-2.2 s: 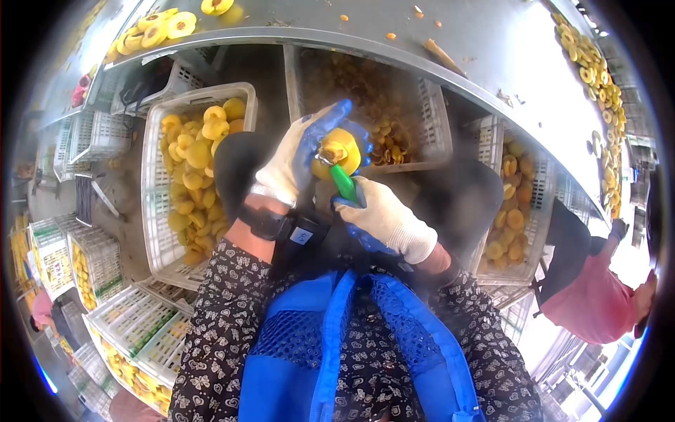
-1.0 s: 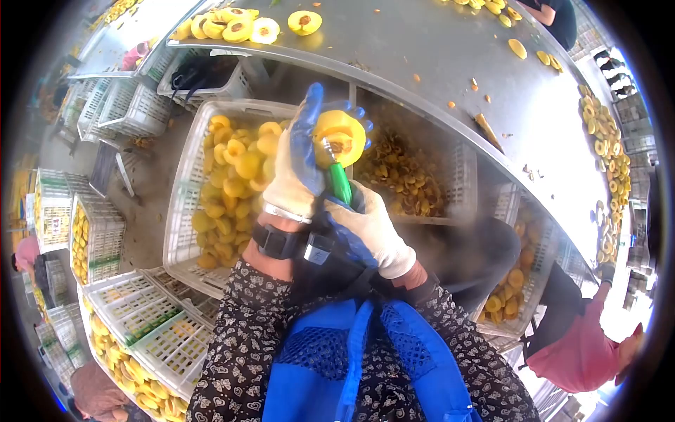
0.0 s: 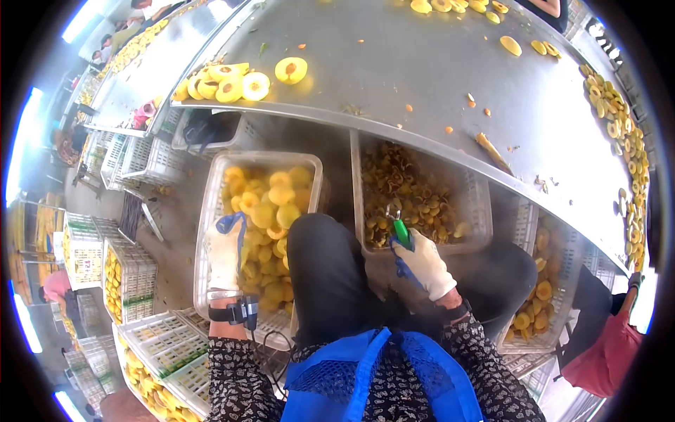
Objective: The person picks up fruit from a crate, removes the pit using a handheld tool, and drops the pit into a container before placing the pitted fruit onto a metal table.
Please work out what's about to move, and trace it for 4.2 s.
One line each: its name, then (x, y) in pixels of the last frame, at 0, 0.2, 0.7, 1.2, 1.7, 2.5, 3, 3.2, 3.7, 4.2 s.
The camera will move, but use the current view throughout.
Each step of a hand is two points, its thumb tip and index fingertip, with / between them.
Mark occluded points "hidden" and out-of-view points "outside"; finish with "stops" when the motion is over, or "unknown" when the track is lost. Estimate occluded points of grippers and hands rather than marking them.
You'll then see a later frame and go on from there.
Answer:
green-handled pitting tool: (401, 229) (417, 215) (431, 197) (422, 193) (392, 241) (382, 243) (383, 238) (384, 236) (385, 247) (391, 263)
yellow peach half: (291, 70) (291, 70) (310, 74) (384, 210) (365, 214) (381, 223) (386, 219) (381, 217) (385, 223) (395, 242)
left hand: (239, 214)/(238, 215) (271, 114)/(257, 104) (311, 69)/(300, 63) (368, 203)/(355, 166) (358, 207)/(364, 181) (379, 196)/(386, 195) (379, 194)/(386, 187) (370, 191)/(382, 187) (383, 193)/(392, 196) (403, 209)/(407, 223)
right hand: (395, 245)/(401, 242) (408, 228)/(415, 225) (418, 211)/(420, 206) (402, 212)/(398, 209) (379, 259)/(393, 252) (375, 264)/(387, 259) unknown

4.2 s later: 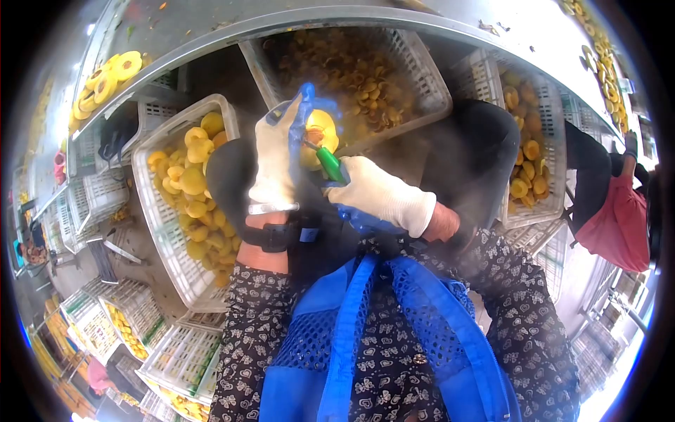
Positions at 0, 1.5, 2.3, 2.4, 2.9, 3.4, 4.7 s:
green-handled pitting tool: (329, 162) (336, 168) (326, 129) (338, 113) (352, 128) (349, 118) outside
yellow peach half: (320, 135) (331, 141) (298, 110) (282, 102) hidden hidden hidden
peach pit with flesh: hidden hidden (323, 98) (332, 81) (338, 78) hidden hidden
left hand: (309, 90)/(327, 107) (317, 102)/(332, 111) (270, 83)/(292, 81) (238, 78)/(271, 69) (133, 195)/(128, 195) (80, 93)/(72, 108) outside
right hand: (325, 190)/(330, 189) (341, 181)/(336, 203) (325, 148)/(313, 165) (323, 133)/(320, 145) (357, 152)/(368, 130) (340, 131)/(352, 118) outside

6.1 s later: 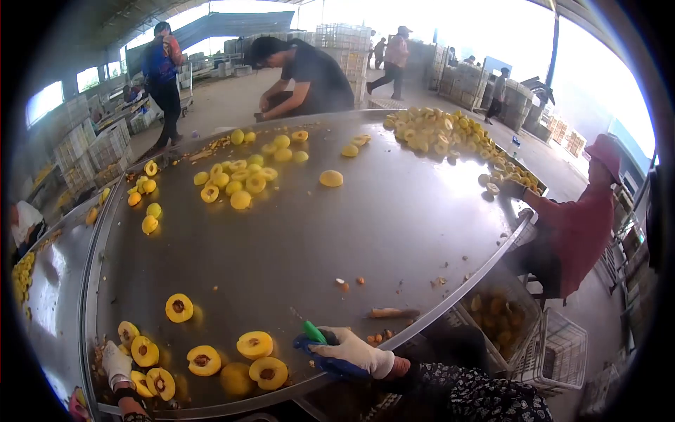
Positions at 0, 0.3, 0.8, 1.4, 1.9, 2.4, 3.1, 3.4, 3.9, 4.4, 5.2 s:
green-handled pitting tool: (313, 331) (310, 327) (311, 326) (328, 313) (328, 311) (327, 311) (324, 311) (325, 311) (326, 310) (327, 310) (332, 311)
yellow peach half: hidden hidden hidden (120, 371) (120, 371) (120, 371) (120, 371) (120, 371) (120, 371) (119, 356) (223, 360)
yellow peach half: (145, 351) (145, 351) (171, 335) (294, 311) stops
yellow peach half: (129, 333) (129, 333) (144, 308) (182, 309) (249, 334) (249, 325) stops
yellow peach half: hidden hidden hidden (171, 338) (242, 355) (222, 334) stops
yellow peach half: hidden hidden hidden (128, 393) (128, 393) (133, 394) (204, 385) (204, 385) (230, 371) hidden hidden
yellow peach half: (160, 383) (160, 383) (160, 383) (160, 383) (160, 383) (160, 383) (160, 383) (167, 389) (258, 382) (259, 376) hidden
yellow peach half: hidden hidden hidden hidden (136, 395) (136, 395) (136, 370) (140, 376) (221, 380) (218, 372) hidden
left hand: (128, 356)/(111, 341) (132, 354)/(116, 335) (164, 358)/(142, 326) (173, 305)/(147, 293) (212, 347)/(191, 322) (139, 396)/(121, 382) (132, 362)/(117, 363) (148, 372)/(134, 366) (232, 384)/(218, 364) (128, 363)/(109, 347) (240, 372)/(216, 336)
right hand: (308, 345)/(302, 333) (305, 342)/(295, 342) (306, 337)/(297, 341) (321, 324)/(309, 325) (321, 330)/(312, 324) (321, 330)/(309, 323) (319, 334)/(306, 325) (318, 327)/(310, 326) (321, 324)/(310, 323) stops

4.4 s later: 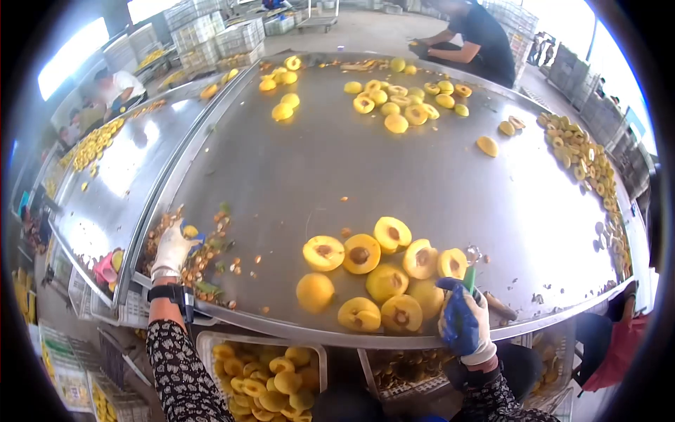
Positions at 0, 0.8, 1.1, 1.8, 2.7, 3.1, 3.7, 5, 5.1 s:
green-handled pitting tool: (469, 276) (471, 279) (490, 280) (476, 274) (472, 273) (490, 292) (491, 348) outside outside
yellow peach half: (190, 231) (326, 280) (352, 294) (345, 278) (345, 278) (345, 278) (334, 295) (433, 418) (433, 417)
left hand: (197, 242)/(182, 219) (341, 302)/(335, 253) (352, 289)/(339, 260) (248, 237)/(249, 216) (200, 280)/(190, 275) (337, 267)/(321, 244) (334, 297)/(322, 286) (429, 418)/(440, 399) (429, 417)/(439, 399)
right hand: (460, 287)/(441, 285) (463, 286)/(445, 283) (463, 295)/(464, 275) (452, 299)/(450, 278) (457, 290)/(446, 277) (474, 299)/(464, 289) (478, 361)/(464, 355) outside outside

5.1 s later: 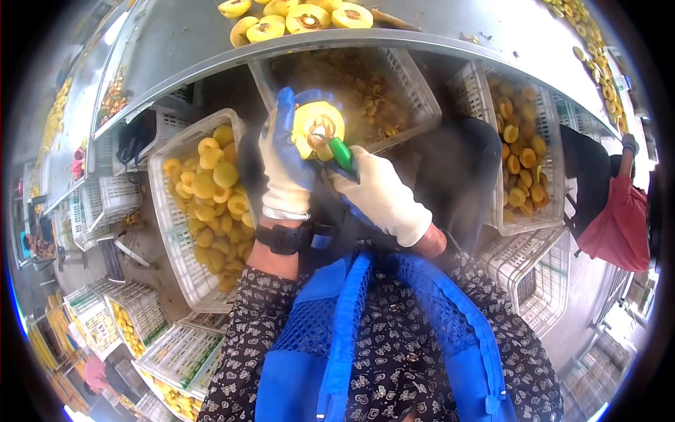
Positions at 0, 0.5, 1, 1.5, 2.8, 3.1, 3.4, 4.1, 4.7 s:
green-handled pitting tool: (341, 153) (343, 171) (344, 160) (346, 161) (358, 131) (364, 105) (369, 103) (360, 126) (340, 133)
yellow peach half: (317, 129) (326, 144) (331, 133) (335, 133) (333, 118) (332, 125) (349, 109) (333, 108) (331, 116)
left hand: (282, 101)/(306, 91) (317, 100)/(337, 117) (319, 95)/(333, 100) (316, 91)/(335, 103) (309, 96)/(331, 87) (311, 90)/(328, 85) (338, 96)/(343, 97) (318, 86)/(330, 81) (311, 87)/(330, 85)
right hand: (332, 177)/(347, 167) (333, 193)/(339, 198) (335, 182)/(344, 180) (342, 182)/(354, 176) (334, 139)/(334, 141) (353, 130)/(361, 124) (359, 121)/(365, 115) (352, 141)/(368, 133) (335, 154)/(350, 150)

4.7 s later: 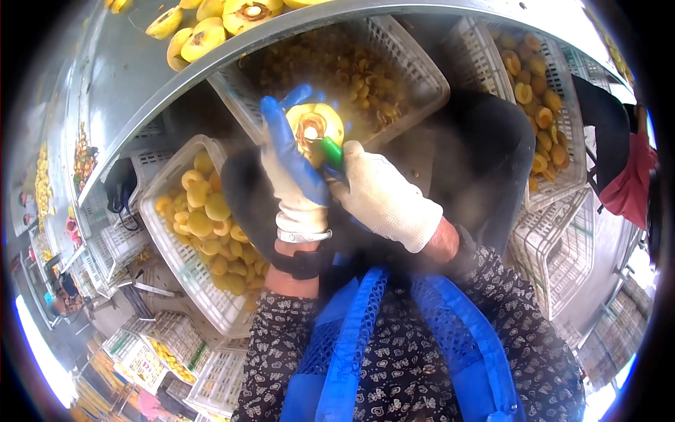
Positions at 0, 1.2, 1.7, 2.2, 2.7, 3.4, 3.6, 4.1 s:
green-handled pitting tool: (331, 151) (369, 184) (358, 191) (368, 186) (356, 184) (373, 130) (379, 123) (392, 106)
yellow peach half: (314, 132) (353, 162) (346, 164) (347, 157) (345, 150) (174, 242) hidden hidden
left hand: (274, 107)/(301, 90) (360, 111)/(366, 131) (341, 112)/(349, 122) (345, 112)/(357, 120) (325, 109)/(336, 110) (167, 218)/(154, 208) (147, 188)/(132, 175) (261, 12)/outside
right hand: (330, 181)/(348, 169) (362, 204)/(363, 218) (354, 217)/(353, 225) (366, 201)/(359, 223) (369, 193)/(361, 228) (367, 148)/(377, 143) (372, 140)/(380, 142) (384, 124)/(385, 132)

